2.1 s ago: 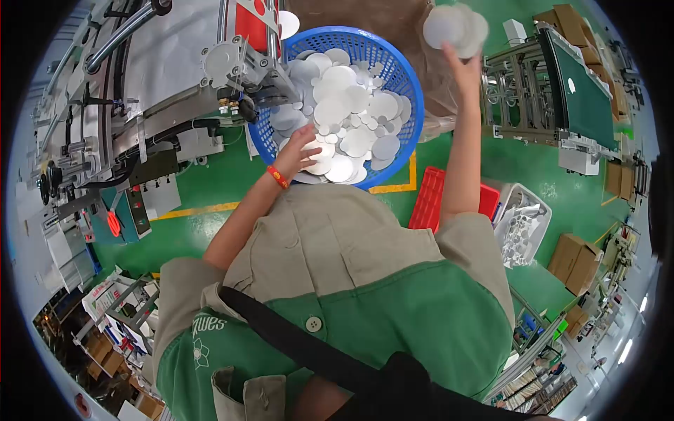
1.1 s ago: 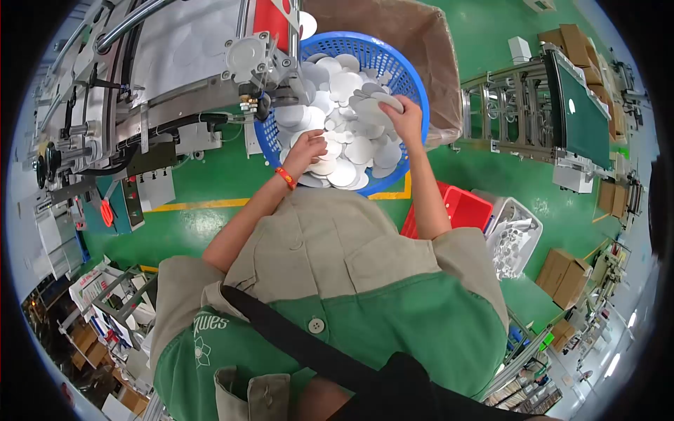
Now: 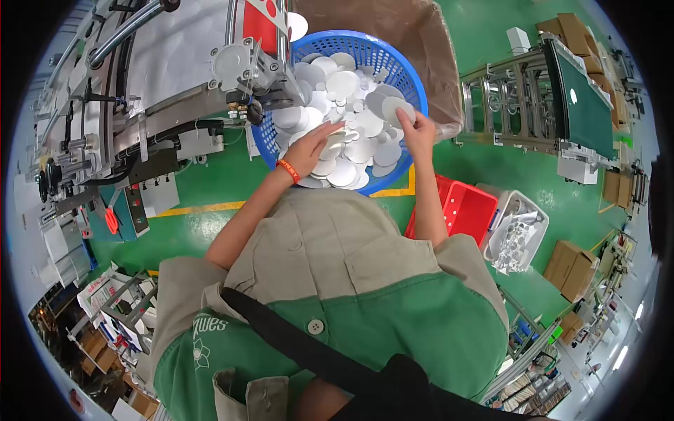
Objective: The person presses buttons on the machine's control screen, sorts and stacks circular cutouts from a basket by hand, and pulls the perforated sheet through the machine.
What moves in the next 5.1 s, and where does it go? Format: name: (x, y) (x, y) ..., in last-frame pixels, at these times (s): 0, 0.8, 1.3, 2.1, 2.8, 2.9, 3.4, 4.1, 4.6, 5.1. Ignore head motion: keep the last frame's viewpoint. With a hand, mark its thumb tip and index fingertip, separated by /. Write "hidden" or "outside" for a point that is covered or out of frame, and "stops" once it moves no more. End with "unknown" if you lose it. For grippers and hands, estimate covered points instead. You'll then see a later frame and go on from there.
bunch of white circular cutouts: (395, 109) (353, 131) (357, 155) (433, 54) hidden hidden hidden hidden hidden hidden
bunch of white circular cutouts: (332, 144) (320, 137) (311, 128) (318, 130) (342, 120) (342, 119) (331, 133) (341, 118) (334, 142) hidden
left hand: (325, 138)/(338, 119) (311, 131)/(312, 118) (307, 126)/(293, 111) (311, 130)/(306, 115) (320, 127)/(329, 127) (334, 136)/(332, 139) (326, 134)/(317, 134) (316, 125)/(327, 117) (315, 134)/(326, 139) (329, 142)/(338, 140)
right hand: (399, 110)/(401, 109) (351, 128)/(360, 118) (356, 153)/(362, 139) (447, 65)/(406, 64) (362, 106)/(357, 120) (357, 107)/(348, 112) (345, 124)/(345, 107) (351, 117)/(355, 99) (334, 140)/(334, 130) (388, 109)/(390, 106)

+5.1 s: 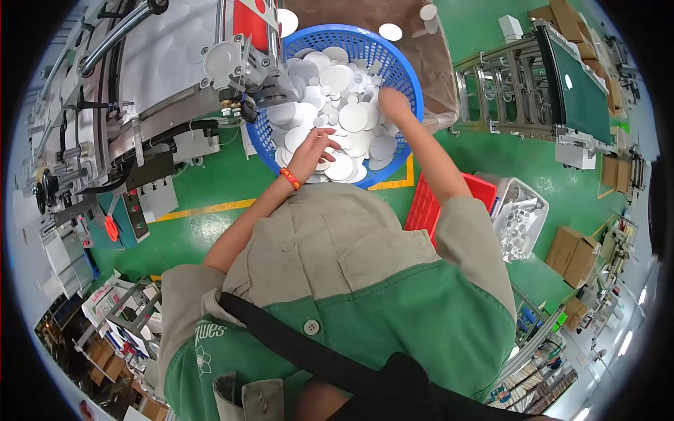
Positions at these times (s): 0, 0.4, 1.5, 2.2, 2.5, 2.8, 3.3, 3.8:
bunch of white circular cutouts: hidden (382, 111) (357, 100) (417, 13) hidden hidden hidden hidden
bunch of white circular cutouts: hidden hidden hidden (304, 141) (299, 143) (291, 136) (342, 105) (336, 117)
left hand: (325, 136)/(334, 134) (323, 135)/(330, 131) (320, 130)/(317, 115) (274, 141)/(270, 131) (277, 145)/(273, 133) (277, 146)/(273, 132) (326, 108)/(331, 101) (317, 104)/(332, 102)
right hand: (382, 101)/(385, 98) (378, 111)/(383, 103) (366, 100)/(365, 100) (381, 64)/(371, 65) (321, 176)/(290, 144) (305, 140)/(290, 124) (358, 104)/(352, 88) (343, 106)/(343, 94)

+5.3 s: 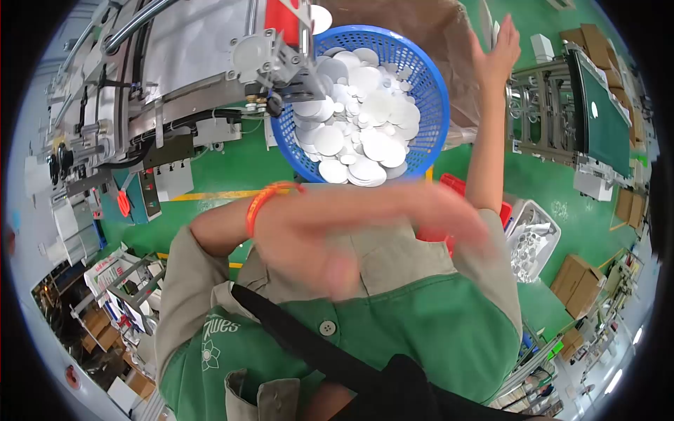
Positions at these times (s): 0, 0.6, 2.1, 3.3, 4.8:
stack of white circular cutouts: hidden hidden (379, 85) (350, 128) (353, 127)
left hand: (300, 299)/(471, 247) outside/(515, 388) (326, 135)/(325, 128) (349, 104)/(356, 100) (357, 121)/(358, 102)
right hand: (475, 27)/(501, 14) (337, 70)/(334, 59) (381, 89)/(390, 80) (360, 145)/(358, 121) (382, 116)/(384, 106)

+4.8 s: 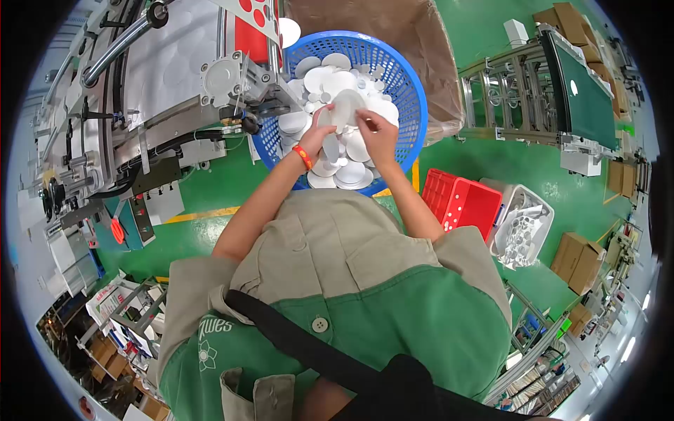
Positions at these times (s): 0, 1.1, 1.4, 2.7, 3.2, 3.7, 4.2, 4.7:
stack of white circular cutouts: (332, 135) (318, 167) (328, 169) (286, 165) (303, 163) (307, 164) (328, 141) (313, 144)
left hand: (335, 128)/(334, 109) (318, 151)/(333, 139) (323, 170)/(346, 145) (289, 155)/(285, 143) (301, 153)/(309, 139) (302, 160)/(310, 139) (321, 136)/(331, 120) (311, 144)/(312, 120)
right hand: (359, 121)/(360, 111) (349, 119)/(352, 110) (362, 102)/(369, 100) (339, 115)/(335, 117) (334, 86)/(338, 80) (371, 81)/(371, 82) (355, 131)/(353, 123) (380, 111)/(379, 107)

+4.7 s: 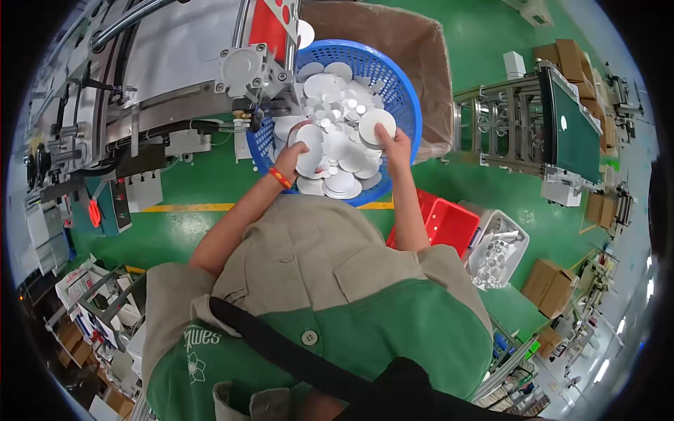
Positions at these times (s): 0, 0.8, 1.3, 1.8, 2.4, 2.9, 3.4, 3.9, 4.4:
stack of white circular cutouts: (309, 149) (319, 153) (322, 154) (323, 153) (453, 53) hidden hidden hidden hidden
bunch of white circular cutouts: hidden hidden hidden hidden hidden hidden (303, 169) (323, 140) (321, 144)
left hand: (306, 150)/(310, 126) (314, 126)/(332, 133) (317, 135)/(334, 140) (322, 128)/(336, 137) (303, 138)/(312, 136) (308, 174)/(304, 167) (299, 169)/(308, 147) (312, 131)/(316, 135) (318, 126)/(317, 122)
right hand: (378, 126)/(377, 122) (326, 171)/(324, 124) (336, 159)/(335, 123) (327, 172)/(329, 126) (442, 71)/(465, 57) (329, 185)/(351, 180) (349, 150)/(359, 145) (348, 152)/(356, 157) (350, 138)/(342, 126)

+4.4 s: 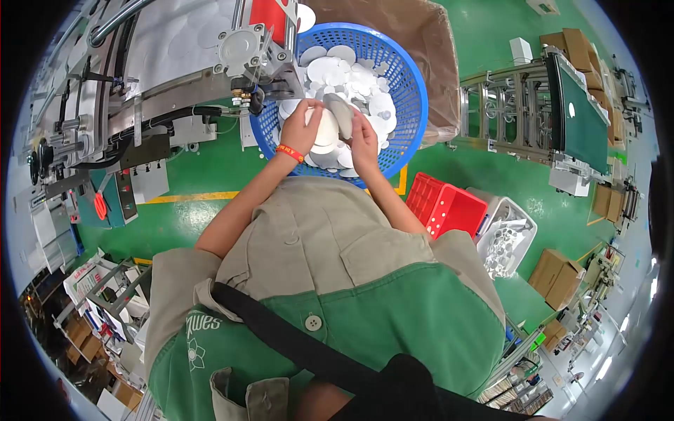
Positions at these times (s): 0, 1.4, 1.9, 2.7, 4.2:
bunch of white circular cutouts: (325, 125) (324, 146) (325, 130) (321, 135) (347, 127)
left hand: (321, 108)/(320, 104) (327, 131)/(313, 130) (315, 123)/(309, 113) (317, 125)/(308, 109) (312, 131)/(313, 115)
right hand: (354, 119)/(346, 108) (347, 144)/(357, 146) (364, 117)/(370, 111) (344, 128)/(347, 120) (361, 130)/(375, 106)

